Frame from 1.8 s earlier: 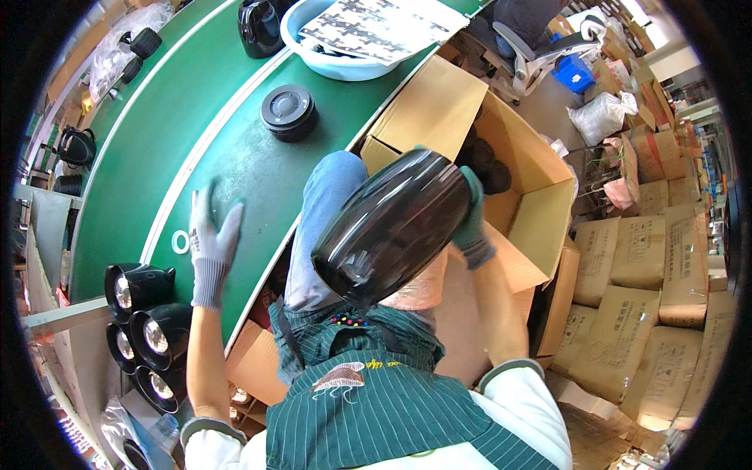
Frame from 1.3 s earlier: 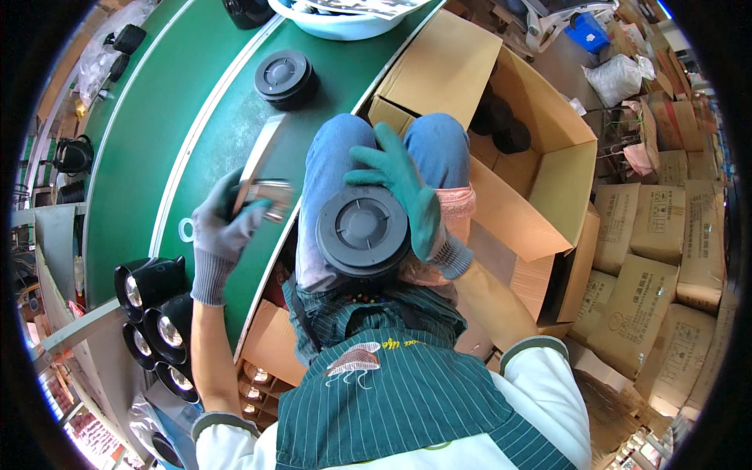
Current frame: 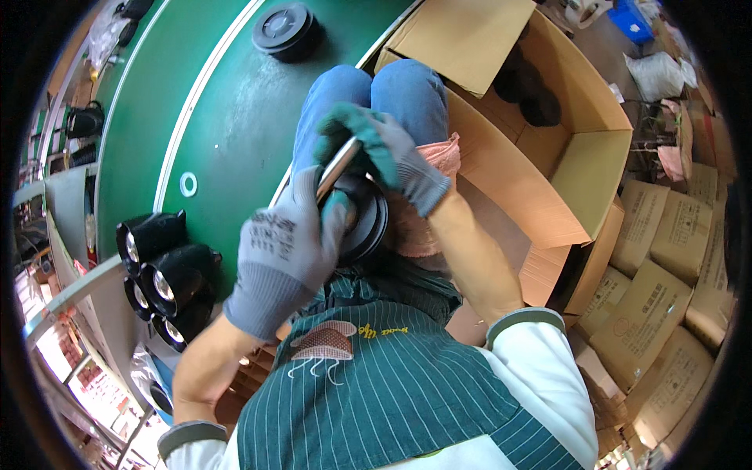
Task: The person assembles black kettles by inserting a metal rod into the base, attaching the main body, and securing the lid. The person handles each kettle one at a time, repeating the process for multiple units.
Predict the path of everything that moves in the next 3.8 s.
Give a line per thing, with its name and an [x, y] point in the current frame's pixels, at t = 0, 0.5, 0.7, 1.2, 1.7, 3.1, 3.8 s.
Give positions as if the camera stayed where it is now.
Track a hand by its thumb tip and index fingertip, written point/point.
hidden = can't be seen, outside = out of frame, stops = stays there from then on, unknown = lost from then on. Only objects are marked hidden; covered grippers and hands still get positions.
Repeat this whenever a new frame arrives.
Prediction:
black kettle: [358, 229] [340, 227] [339, 221] [329, 215] [305, 261] [349, 234] [354, 231]
metal T-handle wrench: [333, 179] [338, 191] [348, 181] [370, 188] hidden [340, 159] [225, 129]
left hand: [332, 202]/[316, 175] [324, 130]/[348, 122] [363, 127]/[362, 128] [436, 126]/[437, 127] [364, 184]/[340, 169] [346, 221]/[327, 166] [249, 145]/[234, 127]
right hand: [345, 117]/[332, 119] [415, 221]/[436, 240] [394, 291]/[412, 264] [309, 315]/[340, 291] [332, 327]/[341, 291] [376, 111]/[359, 118] [356, 261]/[374, 169]

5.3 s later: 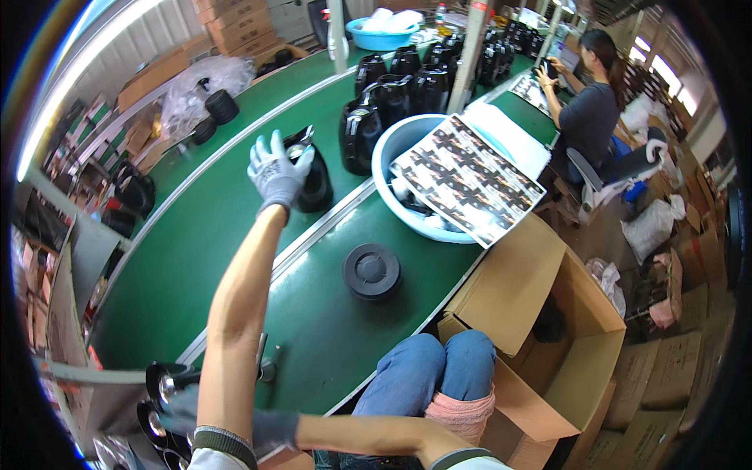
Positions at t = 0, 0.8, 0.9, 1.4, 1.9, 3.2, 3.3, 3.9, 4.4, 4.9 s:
black kettle: [172, 383] [172, 383] [172, 383] [167, 372] [293, 388] [316, 420] [316, 422] [340, 443] [336, 422] [343, 432]
round black kettle base cap: [371, 269] [371, 269] [371, 269] [371, 269] [371, 269] [355, 425] [356, 431] [402, 451] [400, 436] [419, 405]
left hand: [307, 156]/[274, 135] [299, 220]/[239, 157] [165, 366]/[94, 295] outside [266, 432]/[262, 426] [309, 413]/[315, 388] [302, 410]/[311, 388] [313, 432]/[320, 408] [316, 418]/[318, 397] [293, 417]/[282, 394]
right hand: [225, 446]/[207, 421] [227, 468]/[206, 451] [214, 411]/[197, 394] [194, 382]/[176, 368] [350, 402]/[361, 366] outside/[336, 410] outside/[336, 421] outside/[398, 438] outside/[397, 410] [410, 422]/[404, 367]

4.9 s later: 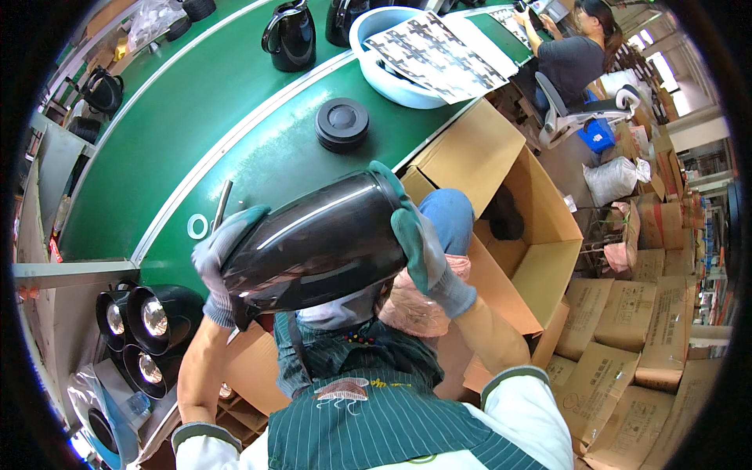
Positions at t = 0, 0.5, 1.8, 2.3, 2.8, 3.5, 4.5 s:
black kettle: [315, 244] [328, 264] [310, 345] [315, 303] [313, 266] [340, 272] [426, 260]
round black kettle base cap: [394, 217] [401, 231] [377, 385] hidden hidden hidden hidden
left hand: [259, 244]/[250, 214] [263, 278]/[273, 256] [288, 297]/[303, 284] [281, 301]/[283, 272] [252, 268]/[250, 244] [277, 250]/[277, 221] [384, 302]/[377, 216]
right hand: [389, 219]/[379, 172] [382, 217]/[362, 181] [357, 437]/[318, 402] [369, 217]/[332, 226] [397, 227]/[360, 199] [434, 251]/[392, 201] [464, 244]/[456, 216]

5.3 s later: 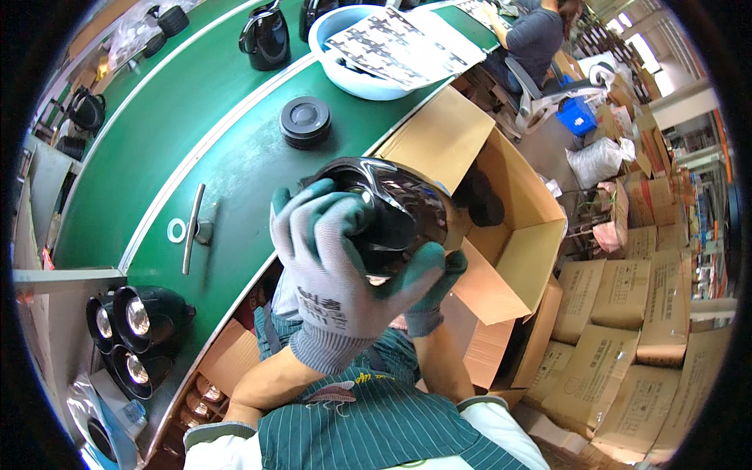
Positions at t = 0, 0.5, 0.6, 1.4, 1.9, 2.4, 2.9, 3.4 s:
black kettle: [388, 217] [377, 242] [385, 247] [355, 278] [371, 282] [362, 286] [350, 284] [336, 269]
metal T-handle wrench: [195, 229] [195, 229] [195, 229] [203, 216] [365, 244] [365, 251] [356, 254] [368, 249]
round black kettle base cap: hidden hidden hidden [355, 258] [377, 269] [365, 277] [351, 279] [343, 263]
left hand: [413, 262]/[362, 190] [408, 302]/[372, 225] [403, 311]/[364, 209] [213, 226]/[197, 210] [352, 272]/[352, 221] [349, 247]/[343, 239] [368, 226]/[354, 238] [439, 218]/[439, 233]
right hand: [454, 242]/[431, 203] [406, 262]/[402, 235] [421, 255]/[413, 229] [368, 263]/[388, 214] [400, 209]/[382, 192] [416, 222]/[390, 241] [413, 296]/[414, 302] [331, 344]/[349, 325]

